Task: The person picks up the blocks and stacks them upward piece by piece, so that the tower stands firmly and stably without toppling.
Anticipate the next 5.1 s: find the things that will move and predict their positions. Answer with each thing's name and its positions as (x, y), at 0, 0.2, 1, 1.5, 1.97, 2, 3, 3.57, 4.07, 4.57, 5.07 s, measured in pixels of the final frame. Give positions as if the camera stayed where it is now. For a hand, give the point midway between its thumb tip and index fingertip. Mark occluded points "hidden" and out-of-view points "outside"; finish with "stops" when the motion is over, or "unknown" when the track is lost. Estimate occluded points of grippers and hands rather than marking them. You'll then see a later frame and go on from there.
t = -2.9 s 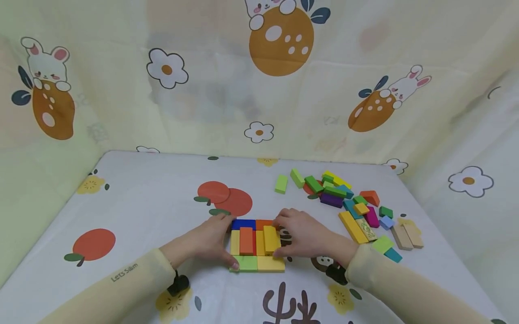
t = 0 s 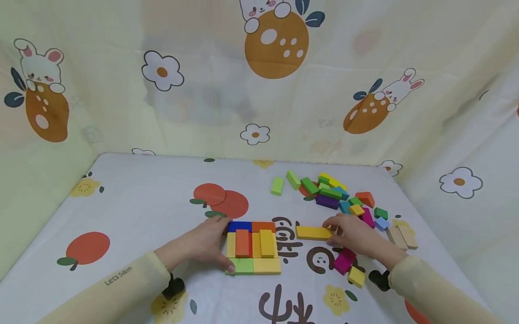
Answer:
long golden-yellow block: (315, 233) (314, 233) (264, 225) (256, 229) stops
right hand: (331, 234) (333, 235) (287, 226) (278, 230) stops

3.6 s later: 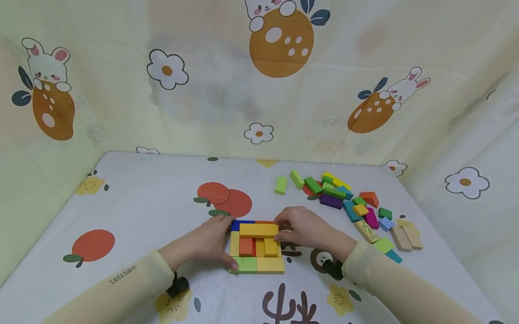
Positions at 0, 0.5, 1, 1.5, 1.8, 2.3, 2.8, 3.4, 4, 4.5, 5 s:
right hand: (282, 231) (282, 231) (282, 231) (282, 231) (282, 231) (282, 231) (282, 231) (282, 233) (282, 233) (338, 216) (342, 205)

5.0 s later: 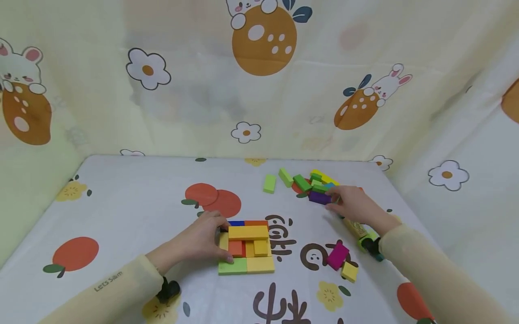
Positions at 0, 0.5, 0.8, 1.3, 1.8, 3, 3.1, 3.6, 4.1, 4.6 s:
long bright yellow block: (324, 177) (324, 177) (324, 177) (324, 177) (324, 177) (332, 167) (319, 173) (260, 241) (250, 243) (249, 244)
right hand: (330, 201) (307, 176) (347, 179) (385, 205) (361, 189) (345, 179) (336, 183) (285, 240) (276, 244) (274, 243)

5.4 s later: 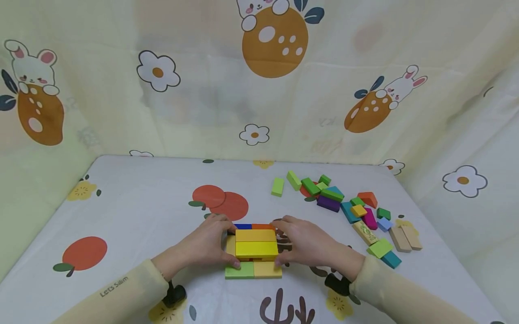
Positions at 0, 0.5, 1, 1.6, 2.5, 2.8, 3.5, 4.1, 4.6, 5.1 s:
dark purple block: (328, 203) (328, 203) (328, 203) (328, 203) (327, 203) (326, 204) (316, 211) (256, 239) stops
right hand: (280, 240) (278, 242) (278, 243) (278, 243) (327, 201) (333, 205) (323, 210) (268, 237) (264, 238) (263, 239)

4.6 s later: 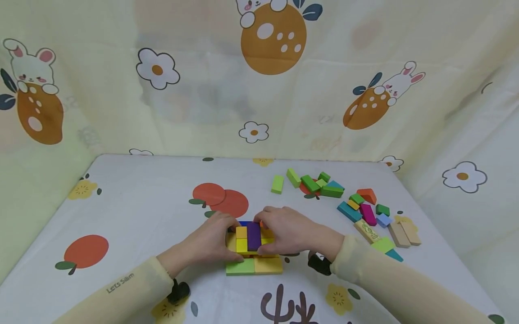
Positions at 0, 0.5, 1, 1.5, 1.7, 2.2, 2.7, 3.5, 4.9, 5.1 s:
green rectangular block: (332, 192) (332, 192) (332, 192) (327, 191) (327, 194) (320, 203) (309, 215) (268, 234) stops
right hand: (265, 235) (264, 236) (270, 225) (338, 189) (338, 194) (326, 201) (318, 215) (280, 233) (264, 236) (264, 236)

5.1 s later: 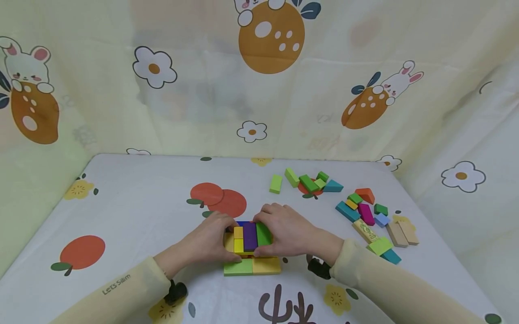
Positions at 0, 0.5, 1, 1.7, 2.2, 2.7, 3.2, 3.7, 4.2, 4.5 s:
teal rectangular block: (348, 212) (348, 212) (341, 212) (333, 213) (313, 222) (264, 218) (257, 223) stops
right hand: (262, 236) (262, 233) (332, 200) (340, 216) (326, 222) (283, 219) (276, 224) (276, 226) (274, 226) (291, 198)

